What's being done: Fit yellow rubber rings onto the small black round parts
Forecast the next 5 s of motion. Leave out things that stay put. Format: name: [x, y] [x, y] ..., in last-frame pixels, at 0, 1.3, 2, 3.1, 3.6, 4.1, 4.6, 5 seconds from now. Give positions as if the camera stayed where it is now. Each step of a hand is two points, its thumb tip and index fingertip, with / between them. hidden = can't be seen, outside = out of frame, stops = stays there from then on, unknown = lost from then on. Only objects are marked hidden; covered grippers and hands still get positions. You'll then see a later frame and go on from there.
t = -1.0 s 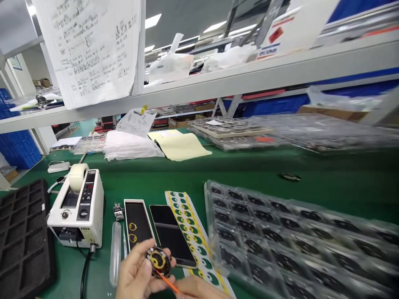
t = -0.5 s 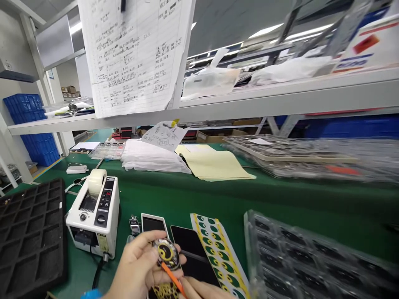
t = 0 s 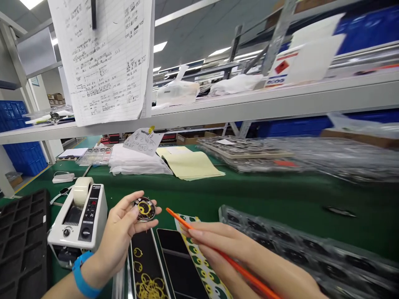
orange plastic spudger: [221, 254] [202, 253] [209, 240] [259, 251] [183, 255] [186, 237] [162, 231] [213, 194]
black round part with yellow ring: [144, 208] [153, 218] [154, 218] [153, 231] [154, 227] [159, 232] [128, 198] [123, 194]
left hand: [144, 204]/[145, 193] [154, 218]/[152, 206] [154, 220]/[150, 206] [171, 236]/[159, 226] [161, 237]/[163, 218] [160, 239]/[162, 216] [132, 206]/[128, 189] [126, 203]/[121, 185]
right hand: [195, 241]/[179, 233] [172, 227]/[162, 226] [173, 219]/[162, 219] [224, 219]/[192, 229] [166, 230]/[162, 231] [167, 226]/[167, 236] [153, 236]/[166, 245] [207, 207]/[205, 209]

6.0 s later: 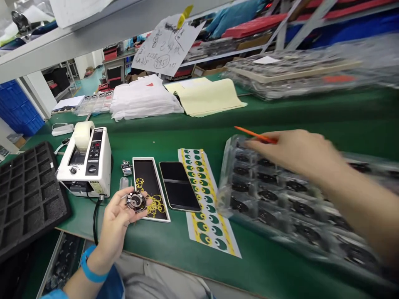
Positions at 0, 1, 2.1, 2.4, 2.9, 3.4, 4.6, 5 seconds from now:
orange plastic spudger: [237, 153] [190, 218] [178, 215] [176, 227] [177, 258] [176, 228] [196, 271] [197, 272]
black round part with yellow ring: [136, 201] [162, 216] [161, 219] [155, 218] [151, 219] [157, 222] [161, 238] [160, 238]
left hand: [137, 205]/[136, 189] [163, 224]/[162, 202] [161, 218]/[160, 211] [156, 218]/[158, 219] [156, 217]/[147, 210] [159, 220]/[155, 219] [157, 238]/[166, 226] [158, 238]/[171, 225]

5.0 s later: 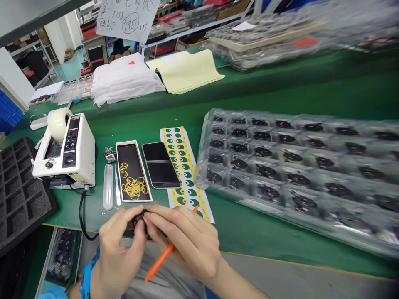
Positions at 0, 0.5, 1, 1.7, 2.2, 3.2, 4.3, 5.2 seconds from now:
orange plastic spudger: [170, 248] [168, 247] [168, 250] [168, 249] [175, 238] [164, 235] [168, 220] [192, 255]
black round part with yellow ring: [138, 221] [138, 220] [130, 215] [132, 223] [138, 222] [140, 217] [140, 212] [132, 229]
left hand: [138, 221]/[147, 207] [137, 220]/[147, 210] [135, 210]/[130, 208] [139, 224]/[135, 218] [150, 225]/[145, 212] [144, 213]/[141, 223] [144, 210]/[144, 213] [117, 230]/[125, 235]
right hand: [151, 220]/[144, 218] [149, 217]/[143, 217] [151, 219]/[141, 215] [146, 223]/[159, 242] [149, 220]/[161, 243] [143, 216]/[156, 236] [140, 207]/[144, 221] [148, 229]/[143, 233]

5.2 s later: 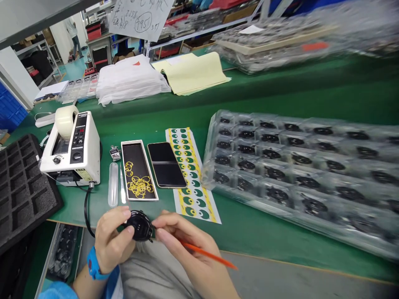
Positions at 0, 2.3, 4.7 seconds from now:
left hand: [124, 226]/[133, 231] [94, 188]/[98, 204] [127, 233]/[134, 210]

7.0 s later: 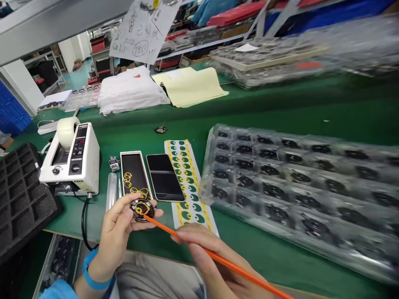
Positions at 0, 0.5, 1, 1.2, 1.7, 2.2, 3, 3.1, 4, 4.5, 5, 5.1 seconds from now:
orange plastic spudger: [215, 257] [205, 255] [222, 250] [207, 246] [204, 252] [190, 244] [174, 235] [175, 233] [158, 221] [158, 223] [166, 209] [190, 203]
black round part with yellow ring: [142, 209] [146, 210] [151, 212] [150, 211] [141, 209] [140, 219] [152, 218] [154, 221] [131, 208] [124, 204] [112, 202] [111, 202]
left hand: [132, 206]/[140, 195] [137, 208]/[144, 195] [144, 212]/[147, 197] [142, 212]/[144, 195] [141, 209]/[141, 199] [149, 218]/[142, 216] [149, 229]/[159, 207] [150, 230]/[161, 206] [132, 217]/[130, 197] [124, 213]/[123, 194] [115, 206]/[110, 192] [112, 205]/[108, 191]
right hand: [191, 242]/[173, 239] [184, 245]/[166, 241] [187, 229]/[179, 223] [176, 227]/[168, 219] [183, 239]/[170, 227] unknown

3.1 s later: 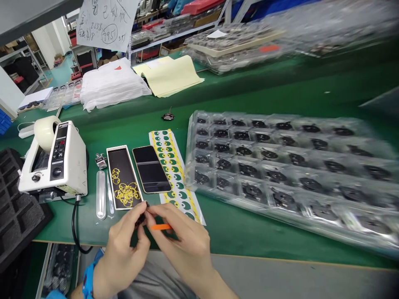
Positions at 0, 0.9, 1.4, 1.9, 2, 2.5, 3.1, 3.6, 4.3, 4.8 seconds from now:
orange plastic spudger: [161, 227] [145, 217] [146, 219] [153, 202] [174, 193] [231, 162] [259, 171] [169, 220] [165, 215] [161, 215]
black round part with yellow ring: [141, 218] [120, 206] [113, 203] [100, 203] [99, 203] [104, 204] [113, 209] [128, 216] [134, 219] [133, 216]
small silver disc with wires: hidden hidden hidden hidden hidden hidden [234, 173] [138, 217] [137, 222] [135, 218]
left hand: [138, 226]/[147, 202] [121, 215]/[118, 195] [113, 212]/[111, 193] [103, 207]/[97, 193] [100, 207]/[95, 192] [104, 208]/[99, 193] [112, 212]/[111, 197] [126, 219]/[127, 201] [132, 224]/[133, 202] [134, 223]/[134, 201]
right hand: [151, 212]/[146, 215] [137, 207]/[133, 208] [135, 209]/[132, 217] [152, 197]/[152, 205] [174, 190]/[166, 193] [214, 165]/[229, 172] [230, 174]/[235, 181] [145, 216]/[146, 225] [143, 216]/[145, 228] [141, 213]/[142, 223]

